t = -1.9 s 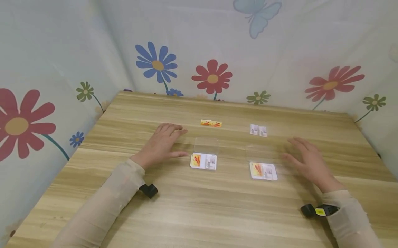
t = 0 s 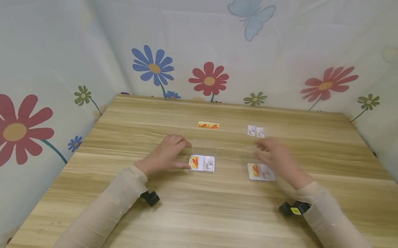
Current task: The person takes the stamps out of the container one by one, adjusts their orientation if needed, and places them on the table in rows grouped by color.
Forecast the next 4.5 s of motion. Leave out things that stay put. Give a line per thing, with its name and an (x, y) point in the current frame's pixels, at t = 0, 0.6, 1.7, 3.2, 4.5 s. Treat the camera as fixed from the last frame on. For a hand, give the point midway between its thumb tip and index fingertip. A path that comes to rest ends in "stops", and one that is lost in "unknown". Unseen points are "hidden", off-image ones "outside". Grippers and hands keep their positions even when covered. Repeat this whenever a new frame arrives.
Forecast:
right hand: (250, 147) (236, 151) (213, 157) (193, 157) (189, 160)

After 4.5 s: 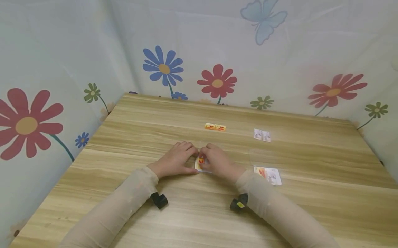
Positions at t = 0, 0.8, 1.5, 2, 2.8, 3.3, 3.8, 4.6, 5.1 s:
yellow and red stamp: (200, 163) (200, 164) (200, 164) (202, 164) (204, 159) (207, 150) (211, 142) (217, 135) (223, 130)
right hand: (196, 161) (198, 159) (197, 158) (199, 157) (202, 154) (206, 145) (210, 139) (217, 131) (223, 127)

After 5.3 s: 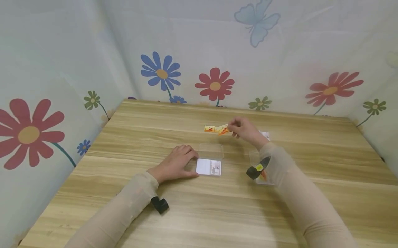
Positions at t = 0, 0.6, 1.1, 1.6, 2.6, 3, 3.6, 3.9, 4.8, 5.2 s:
right hand: (223, 128) (227, 126) (231, 126) (231, 128) (231, 131) (233, 131) (231, 126) (232, 123) (231, 123) (230, 127)

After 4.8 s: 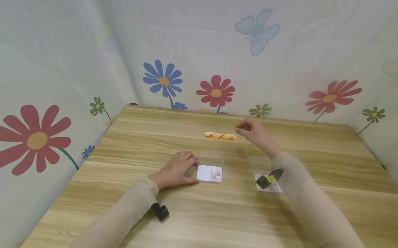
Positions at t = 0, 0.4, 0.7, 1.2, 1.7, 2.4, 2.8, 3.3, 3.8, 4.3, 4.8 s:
right hand: (231, 129) (230, 134) (229, 138) (226, 146) (222, 153) (218, 160) (216, 164) (215, 166) (214, 168) stops

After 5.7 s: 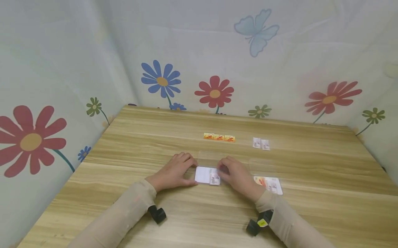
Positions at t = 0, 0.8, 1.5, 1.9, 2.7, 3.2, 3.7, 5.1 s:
pale purple stamp: (215, 176) (215, 176) (218, 173) (219, 172) (223, 168) (228, 162) (234, 156) (253, 148)
right hand: (213, 170) (214, 169) (217, 165) (219, 164) (223, 159) (227, 154) (232, 148) (250, 140)

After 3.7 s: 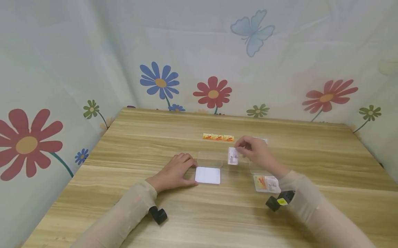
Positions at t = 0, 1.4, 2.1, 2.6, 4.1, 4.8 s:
pale purple stamp: (233, 156) (251, 147) (260, 141) (264, 140) (275, 144) (274, 144)
right hand: (232, 148) (248, 140) (257, 134) (260, 132) (270, 136) (269, 138)

